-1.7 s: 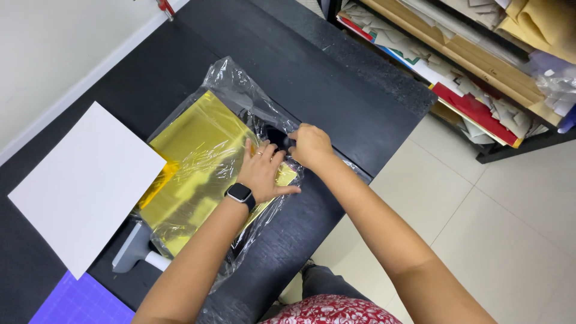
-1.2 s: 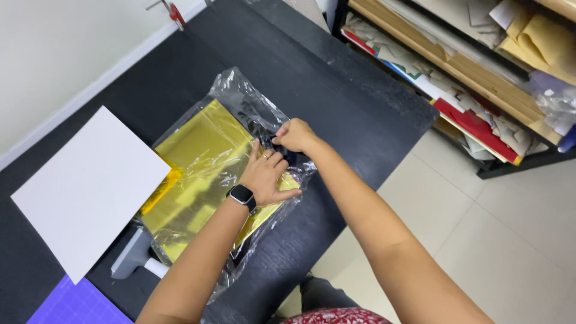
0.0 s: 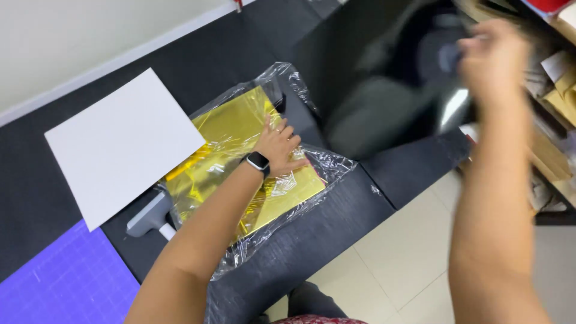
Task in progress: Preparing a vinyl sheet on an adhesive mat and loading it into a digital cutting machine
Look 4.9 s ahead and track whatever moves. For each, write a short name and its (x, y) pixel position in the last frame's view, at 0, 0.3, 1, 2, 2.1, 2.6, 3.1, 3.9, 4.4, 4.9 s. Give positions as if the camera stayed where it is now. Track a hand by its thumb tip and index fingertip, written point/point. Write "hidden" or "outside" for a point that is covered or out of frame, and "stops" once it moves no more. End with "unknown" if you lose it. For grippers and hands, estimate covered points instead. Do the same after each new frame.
glossy black vinyl sheet: (383, 76) (413, 89) outside outside outside outside outside stops
gray roller with white handle: (153, 217) (153, 217) (153, 217) (153, 217) (153, 217) (153, 217) (151, 214) (84, 306) outside (72, 242)
left hand: (311, 164)/(298, 144) (300, 161)/(286, 135) outside outside outside outside outside outside outside outside
right hand: (464, 49)/(468, 39) (516, 103)/(506, 90) (149, 297)/(146, 265) (110, 280)/(109, 255) (110, 279)/(109, 254) (113, 278)/(112, 253) (144, 251)/(134, 236) outside/(74, 314) outside (64, 265)/(75, 250)

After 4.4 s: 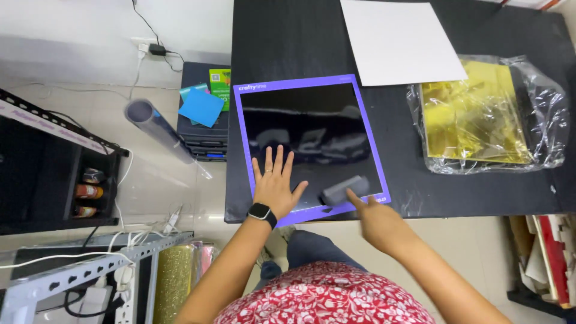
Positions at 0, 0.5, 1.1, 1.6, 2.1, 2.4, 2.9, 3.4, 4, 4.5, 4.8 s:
glossy black vinyl sheet: (308, 144) (308, 144) (308, 144) (308, 144) (308, 144) (308, 144) (308, 144) (308, 144) (298, 154) (302, 151) (240, 194)
purple cutting mat: (308, 146) (308, 146) (307, 155) (309, 151) (310, 151) (308, 151) (303, 152) (299, 155) (298, 157) (303, 152) (240, 193)
gray roller with white handle: (345, 191) (330, 93) (340, 212) (267, 109) (272, 146) (255, 111) (328, 212) (278, 93) (353, 187) (321, 71) (342, 98)
left hand: (307, 187)/(292, 156) (308, 185)/(294, 155) (259, 231)/(247, 245) (260, 228)/(265, 234) (263, 231)/(265, 236) (260, 230)/(263, 235) (255, 232)/(261, 233) (260, 216)/(257, 212) (260, 217)/(258, 211) (257, 198)/(244, 180) (188, 301)/(182, 273)
right hand: (368, 217)/(353, 191) (346, 102)/(343, 99) (361, 236)/(341, 207) (273, 133)/(266, 106) (277, 162)/(268, 141) (254, 133)/(254, 117) (335, 234)/(323, 206) (285, 103)/(283, 97) (368, 201)/(352, 174) (325, 89)/(324, 67) (341, 121)/(341, 95)

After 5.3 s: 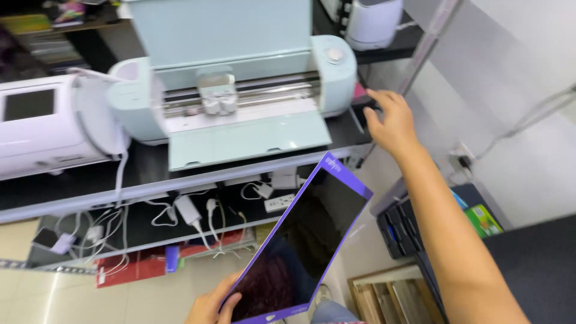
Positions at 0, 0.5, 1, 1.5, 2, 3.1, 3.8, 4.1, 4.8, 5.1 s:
glossy black vinyl sheet: (299, 245) (247, 250) (247, 232) (244, 214) (254, 215) (241, 198) (257, 175) (258, 169) (254, 162) (254, 161)
purple cutting mat: (299, 245) (252, 250) (253, 233) (250, 217) (261, 217) (254, 204) (261, 181) (262, 175) stops
left hand: (238, 296)/(246, 272) outside/(196, 315) (197, 323)/(188, 302) (199, 295)/(187, 275) (203, 285)/(197, 263) (189, 262)/(169, 232) (185, 230)/(180, 200) (193, 223)/(184, 195) stops
right hand: (371, 110)/(371, 92) (328, 56)/(328, 48) (325, 57)/(333, 45) (326, 58)/(338, 54) (330, 59)/(338, 53) (339, 131)/(344, 124) (327, 161)/(326, 140) (324, 156)/(325, 135) (340, 104)/(332, 71) (320, 117)/(323, 83)

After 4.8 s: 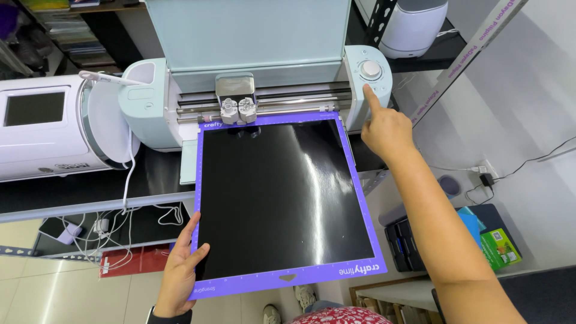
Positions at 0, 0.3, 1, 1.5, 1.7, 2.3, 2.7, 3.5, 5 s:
left hand: (209, 245)/(199, 212) (210, 243)/(199, 210) (212, 256)/(207, 229) (220, 268)/(215, 248) (212, 271)/(212, 271) (280, 275)/(296, 278) (280, 275)/(296, 275) stops
right hand: (373, 124)/(368, 86) (350, 137)/(356, 99) (203, 214)/(201, 173) (296, 205)/(308, 170) (344, 163)/(352, 138) (370, 147)/(385, 126) stops

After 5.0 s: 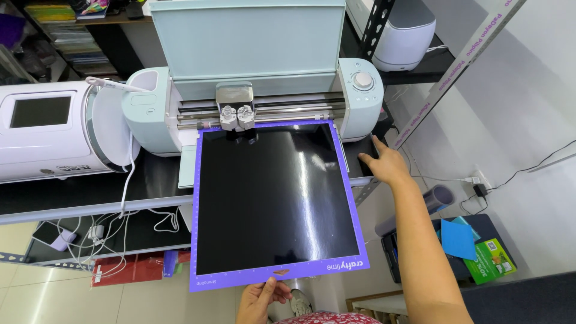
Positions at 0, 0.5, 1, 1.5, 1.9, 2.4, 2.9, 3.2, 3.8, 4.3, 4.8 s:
left hand: (273, 278)/(288, 277) (273, 279)/(287, 275) (273, 278)/(288, 276) (274, 277)/(289, 275) (275, 277)/(290, 277) (275, 278)/(291, 275) (276, 278)/(291, 275) (277, 278)/(290, 275) outside/(313, 302) stops
right hand: (362, 154)/(375, 135) (372, 137)/(371, 99) (361, 144)/(391, 113) (371, 152)/(377, 139) stops

